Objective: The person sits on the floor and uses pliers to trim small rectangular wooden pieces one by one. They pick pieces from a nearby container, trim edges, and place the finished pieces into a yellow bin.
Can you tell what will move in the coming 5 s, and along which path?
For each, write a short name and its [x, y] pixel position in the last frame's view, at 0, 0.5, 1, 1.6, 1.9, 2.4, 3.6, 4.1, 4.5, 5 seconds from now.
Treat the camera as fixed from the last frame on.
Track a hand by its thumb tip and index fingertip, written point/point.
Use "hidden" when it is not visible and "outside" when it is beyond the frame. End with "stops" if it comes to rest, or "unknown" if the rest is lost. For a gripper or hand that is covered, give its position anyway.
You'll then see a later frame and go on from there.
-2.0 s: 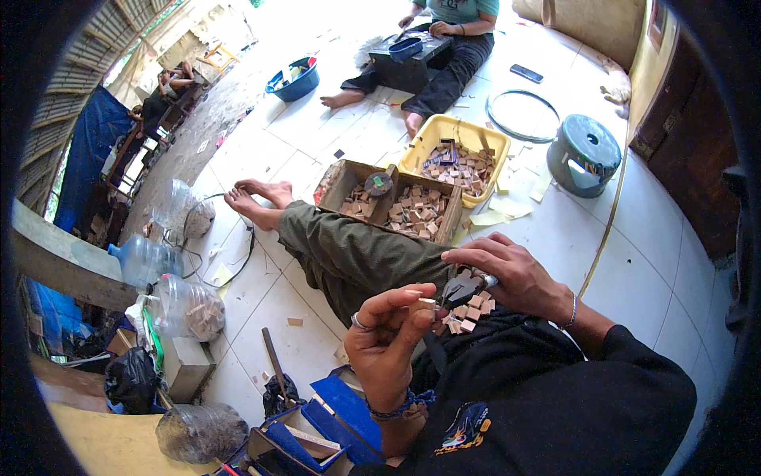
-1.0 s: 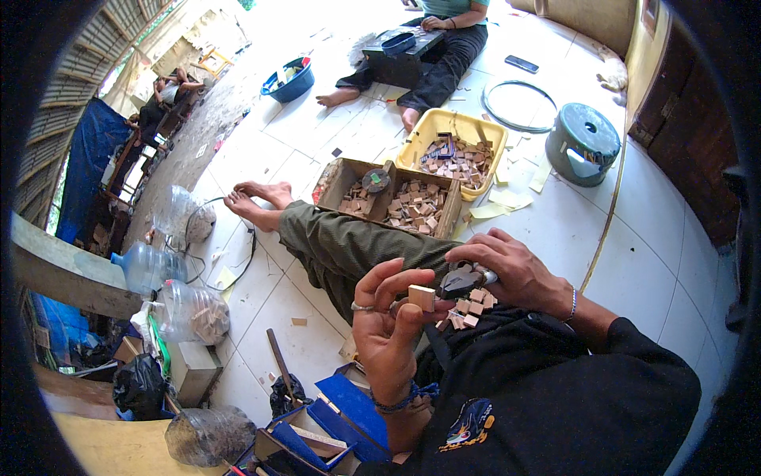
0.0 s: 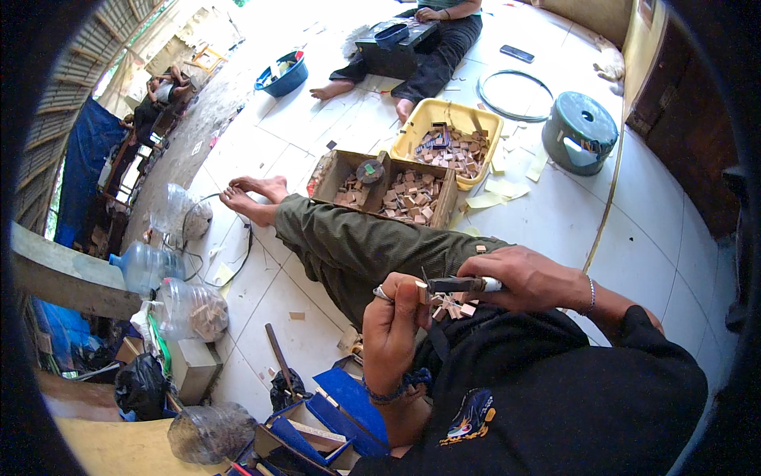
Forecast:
pliers with pale handles: [478, 284] [492, 247] [484, 256] [482, 259] [479, 262] [477, 258] [477, 256] [477, 274] [471, 286] [469, 255]
small wooden piece with wire pin: [420, 284] [408, 288] [411, 293] [409, 284] [407, 292] [410, 289] [409, 285] [401, 288] [396, 302] [428, 294]
left hand: [405, 281]/[422, 293] [408, 284]/[408, 290] [425, 290]/[421, 297] [423, 286]/[413, 283] [435, 277]/[423, 268] [431, 278]/[422, 266] [430, 274]/[422, 262] [424, 281]/[429, 286] [420, 298]/[416, 291] [434, 290]/[436, 277]
right hand: [475, 299]/[463, 280] [494, 253]/[472, 226] [492, 263]/[465, 238] [489, 268]/[468, 244] [485, 271]/[465, 247] [484, 264]/[468, 240] [486, 265]/[467, 240] [469, 298]/[463, 279] [469, 309]/[473, 310] [451, 287]/[456, 279]

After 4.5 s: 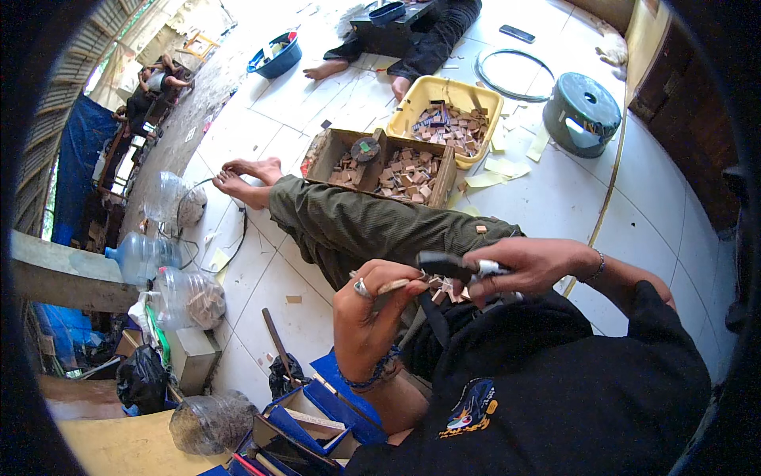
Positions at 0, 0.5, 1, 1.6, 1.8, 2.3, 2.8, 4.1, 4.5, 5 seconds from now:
pliers with pale handles: [472, 269] [470, 235] [414, 90] [413, 135] [438, 139] [433, 243] [444, 264] [438, 273] [441, 271] [432, 234]
small wooden piece with wire pin: [394, 286] [427, 277] hidden hidden hidden hidden hidden hidden hidden hidden
small wooden piece with wire pin: hidden hidden hidden hidden hidden hidden hidden [338, 142] [385, 160] hidden
left hand: [419, 281]/[415, 274] [433, 273]/[436, 259] [464, 294]/[441, 255] [468, 280]/[461, 270] [459, 274]/[453, 266] [460, 277]/[453, 277] [416, 257]/[417, 253] [337, 141]/[335, 142] [386, 169]/[379, 156] [436, 276]/[435, 271]
right hand: [470, 293]/[474, 293] [451, 269]/[456, 261] [385, 113]/[382, 119] [392, 148]/[409, 157] [417, 149]/[431, 157] [446, 252]/[444, 241] [447, 273]/[458, 260] [454, 262]/[453, 257] [453, 266]/[454, 256] [430, 244]/[448, 240]

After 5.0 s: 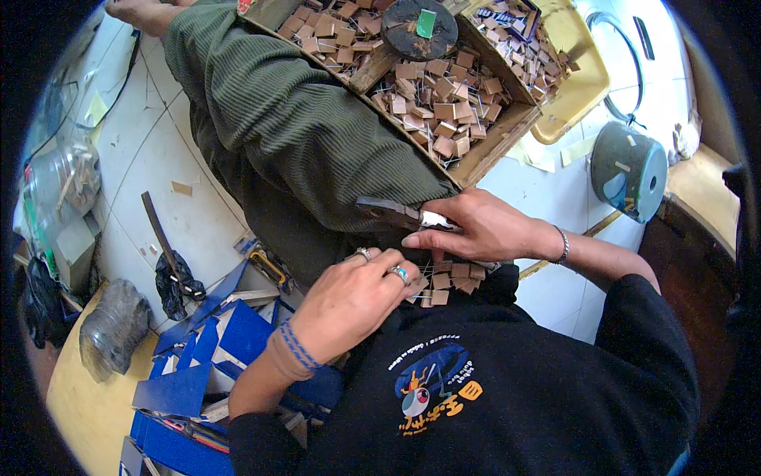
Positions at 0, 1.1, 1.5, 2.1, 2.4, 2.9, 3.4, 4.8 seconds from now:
pliers with pale handles: [422, 219] [522, 4] [446, 10] [476, 30] [492, 64] [500, 90] [500, 99] [519, 97]
small wooden piece with wire pin: hidden outside outside [359, 27] [380, 54] [406, 90] [411, 103] [396, 157]
left hand: [405, 300]/[405, 284] outside outside [377, 28]/[355, 14] [421, 74]/[386, 27] [449, 122]/[398, 55] [453, 143]/[404, 60] [410, 188]/[403, 125]
right hand: [415, 244]/[436, 236] [472, 26]/outside [464, 25]/outside [484, 63]/outside [498, 81]/[472, 6] [500, 99]/[473, 23] [495, 109]/[470, 35] [491, 121]/[467, 58]

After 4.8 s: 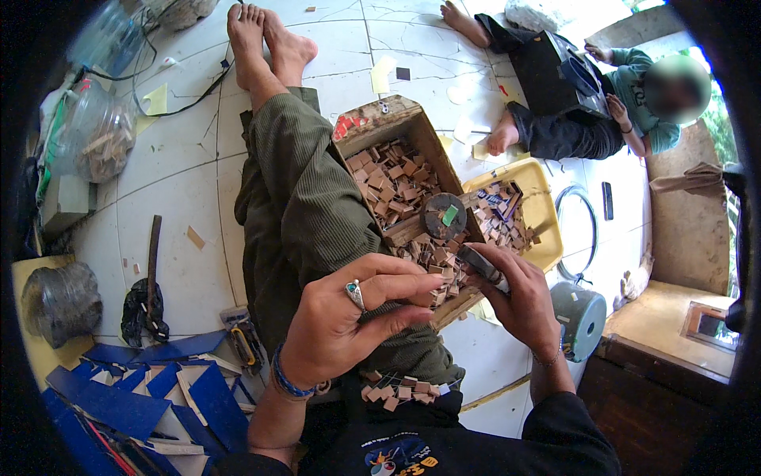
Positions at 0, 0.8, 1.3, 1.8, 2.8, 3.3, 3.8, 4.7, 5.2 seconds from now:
pliers with pale handles: [490, 273] [481, 275] [477, 275] [450, 256] [449, 310] [451, 322] [455, 311] [451, 304] [451, 302]
small wooden piece with wire pin: [422, 299] [412, 288] [413, 283] [398, 278] [388, 291] [394, 290] hidden hidden hidden
left hand: [422, 317]/[434, 284] [414, 301]/[432, 268] [432, 298]/[425, 278] [419, 269]/[432, 301] [398, 285]/[408, 270] [407, 287]/[414, 266] [387, 201]/[397, 147] [384, 401]/[404, 371] [350, 327]/[355, 309]
right hand: [468, 285]/[467, 244] [468, 285]/[463, 247] [465, 286]/[466, 251] [471, 266]/[455, 231] [439, 332]/[431, 305] [437, 330]/[424, 327] [444, 317]/[428, 310] [441, 304]/[425, 298] [441, 306]/[426, 296]

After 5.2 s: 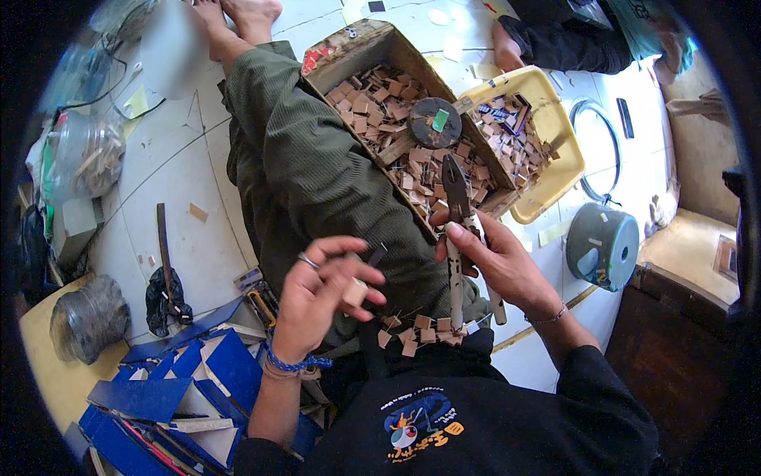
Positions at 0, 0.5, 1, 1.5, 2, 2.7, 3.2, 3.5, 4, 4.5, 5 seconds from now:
pliers with pale handles: [463, 224] [483, 251] [452, 260] [453, 216] [453, 212] [461, 220] [450, 245] [462, 221] [439, 250] stops
small wooden piece with wire pin: [354, 292] [326, 222] [348, 220] [371, 215] [374, 220] [381, 226] [372, 233] [344, 229] [330, 210] stops
left hand: [351, 265]/[358, 246] [334, 233]/[314, 190] [357, 236]/[349, 197] [369, 237]/[363, 192] [377, 247]/[368, 200] [387, 249]/[382, 205] [374, 252]/[379, 213] [351, 241]/[347, 213] [329, 229]/[343, 205] stops
right hand: [451, 227]/[435, 221] [443, 265]/[435, 227] [427, 284]/[415, 242] [486, 222]/[449, 173] [481, 211]/[448, 168] [478, 232]/[446, 186] [456, 271]/[439, 245] [461, 261]/[439, 235] [446, 283]/[432, 270] [446, 282]/[435, 259] [445, 284]/[437, 256]

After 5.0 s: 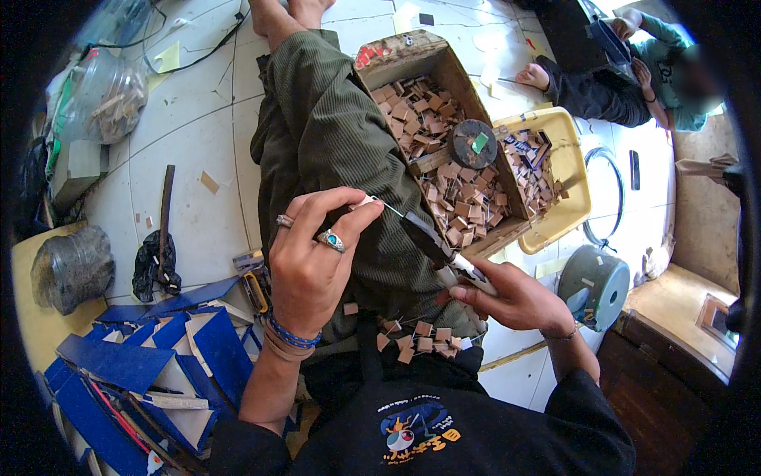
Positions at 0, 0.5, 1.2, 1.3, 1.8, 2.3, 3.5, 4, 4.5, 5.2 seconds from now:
pliers with pale handles: [452, 263] [449, 263] [449, 269] [449, 269] [446, 271] [446, 274] [447, 261] [438, 265] [432, 276] [420, 279]
small wooden piece with wire pin: [361, 202] [362, 204] [382, 204] [382, 204] [386, 204] [392, 210] [386, 225] [376, 207] [372, 226] [368, 230]
left hand: [355, 225]/[376, 202] [355, 227]/[378, 204] [371, 223]/[388, 201] [371, 223]/[391, 202] [371, 223]/[393, 204] [387, 224]/[399, 210] [384, 224]/[388, 206] [370, 219]/[381, 202] [390, 225]/[378, 212] [383, 233]/[380, 215]
right hand: [454, 296]/[447, 269] [450, 294]/[446, 267] [449, 294]/[444, 280] [448, 294]/[444, 281] [445, 296]/[438, 275] [444, 297]/[438, 274] [447, 291]/[444, 262] [439, 294]/[435, 263] [435, 306]/[423, 285] [421, 310]/[408, 282]

